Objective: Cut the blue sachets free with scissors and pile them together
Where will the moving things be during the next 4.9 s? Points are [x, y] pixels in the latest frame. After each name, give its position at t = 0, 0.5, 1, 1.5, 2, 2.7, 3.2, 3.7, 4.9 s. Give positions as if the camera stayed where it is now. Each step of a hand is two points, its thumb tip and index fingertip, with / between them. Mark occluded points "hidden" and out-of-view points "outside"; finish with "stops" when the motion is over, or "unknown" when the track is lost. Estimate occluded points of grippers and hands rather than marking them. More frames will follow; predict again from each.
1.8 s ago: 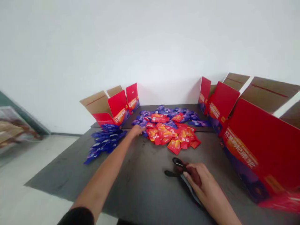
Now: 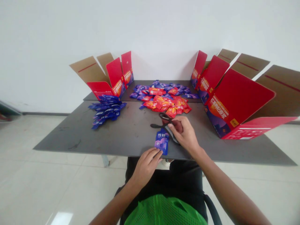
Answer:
black scissors with reddish-brown grip: [169, 127] [158, 130] [156, 132] [153, 139] [152, 144] [159, 125] [158, 124] [158, 125] [150, 143]
blue sachet: [162, 142] [161, 145] [161, 147] [162, 150] [163, 130] [161, 142] [161, 142] [161, 142] [163, 130]
right hand: [170, 127]/[172, 122] [158, 131]/[158, 126] [157, 134]/[157, 129] [156, 138]/[154, 133] [154, 142]/[153, 138] [159, 127]/[160, 124] [159, 125]/[159, 123] [158, 127]/[158, 124] [152, 143]/[151, 139]

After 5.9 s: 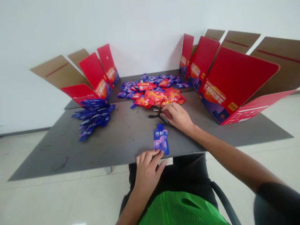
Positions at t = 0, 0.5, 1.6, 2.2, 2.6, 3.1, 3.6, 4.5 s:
black scissors with reddish-brown grip: [161, 114] [198, 126] [191, 126] [158, 119] [156, 122] [156, 120] [155, 122] [152, 140]
blue sachet: [161, 141] [162, 141] [163, 134] [162, 134] [162, 135] [162, 134] [162, 135] [162, 125]
left hand: [164, 159]/[163, 152] [165, 130]/[159, 124] [170, 166]/[168, 148] [166, 159]/[170, 152] stops
right hand: [162, 114]/[162, 111] [199, 126]/[202, 124] [192, 123]/[194, 120] [159, 120]/[159, 116] [157, 124]/[157, 120] [157, 122]/[157, 119] [156, 124]/[156, 120] [154, 140]/[152, 136]

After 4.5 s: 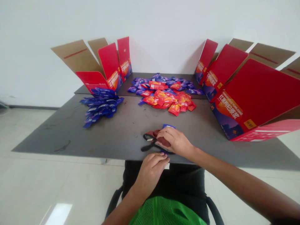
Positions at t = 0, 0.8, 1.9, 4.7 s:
black scissors with reddish-brown grip: [156, 142] [161, 121] [193, 129] [192, 130]
blue sachet: [168, 128] [166, 139] [167, 137] hidden
left hand: [167, 164]/[171, 160] [166, 164]/[170, 158] [171, 163]/[171, 148] [81, 120]/[83, 115]
right hand: [158, 142]/[157, 137] [162, 120]/[162, 118] [194, 129]/[196, 125] [193, 131]/[194, 127]

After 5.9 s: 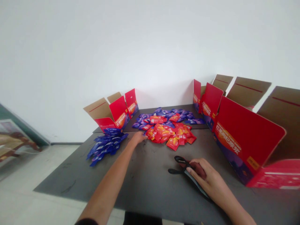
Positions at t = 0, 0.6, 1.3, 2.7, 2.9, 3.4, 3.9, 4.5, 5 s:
black scissors with reddish-brown grip: [189, 171] [188, 171] [189, 170] [189, 162] [159, 171] [150, 176] [148, 182] [152, 175] [155, 168]
blue sachet: [145, 137] [144, 137] [140, 139] [160, 180] [155, 186] [151, 192] [147, 194] [152, 190] [154, 186]
left hand: [147, 137]/[145, 136] [148, 138]/[146, 136] [133, 139]/[134, 136] [153, 218]/[157, 201] [153, 219]/[158, 204] [151, 220]/[159, 211] stops
right hand: [189, 169]/[189, 165] [189, 169]/[189, 164] [189, 169]/[190, 164] [188, 161]/[192, 157] [162, 173]/[165, 166] [153, 176]/[153, 170] [152, 179]/[152, 172] [153, 174]/[154, 169] [157, 170]/[158, 165]

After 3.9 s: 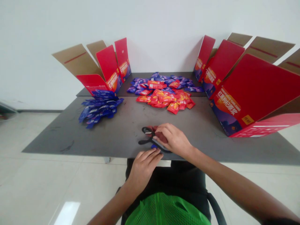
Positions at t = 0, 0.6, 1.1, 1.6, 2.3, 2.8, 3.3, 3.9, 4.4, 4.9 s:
black scissors with reddish-brown grip: [155, 137] [158, 133] [159, 127] [158, 129] [175, 115] [197, 127] [196, 128] [193, 126] [170, 123] [170, 123]
blue sachet: [155, 146] [160, 143] [161, 140] [161, 141] [165, 137] [163, 138] stops
left hand: [159, 161]/[163, 155] [159, 161]/[164, 156] [159, 161]/[163, 156] [159, 161]/[163, 156] [159, 161]/[163, 155] [156, 160]/[161, 149] [150, 143]/[149, 145] [156, 160]/[154, 152] [155, 162]/[160, 156] [154, 162]/[159, 156]
right hand: [159, 135]/[158, 130] [159, 132]/[159, 128] [162, 129]/[162, 125] [160, 129]/[160, 125] [176, 116]/[178, 113] [197, 128]/[201, 125] [198, 128]/[201, 125] [193, 126]/[196, 123] [169, 126]/[169, 122] [170, 123]/[170, 119]

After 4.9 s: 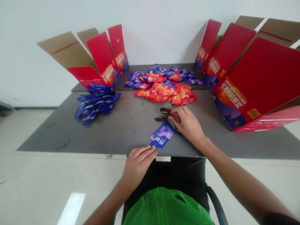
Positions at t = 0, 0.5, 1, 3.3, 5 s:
black scissors with reddish-brown grip: [170, 118] [171, 118] [167, 120] hidden [190, 123]
blue sachet: [163, 135] [162, 135] [162, 135] [81, 106] hidden
left hand: [153, 158]/[158, 153] [155, 159]/[159, 154] [155, 158]/[158, 154] [78, 109]/[79, 110] [79, 110]/[84, 113]

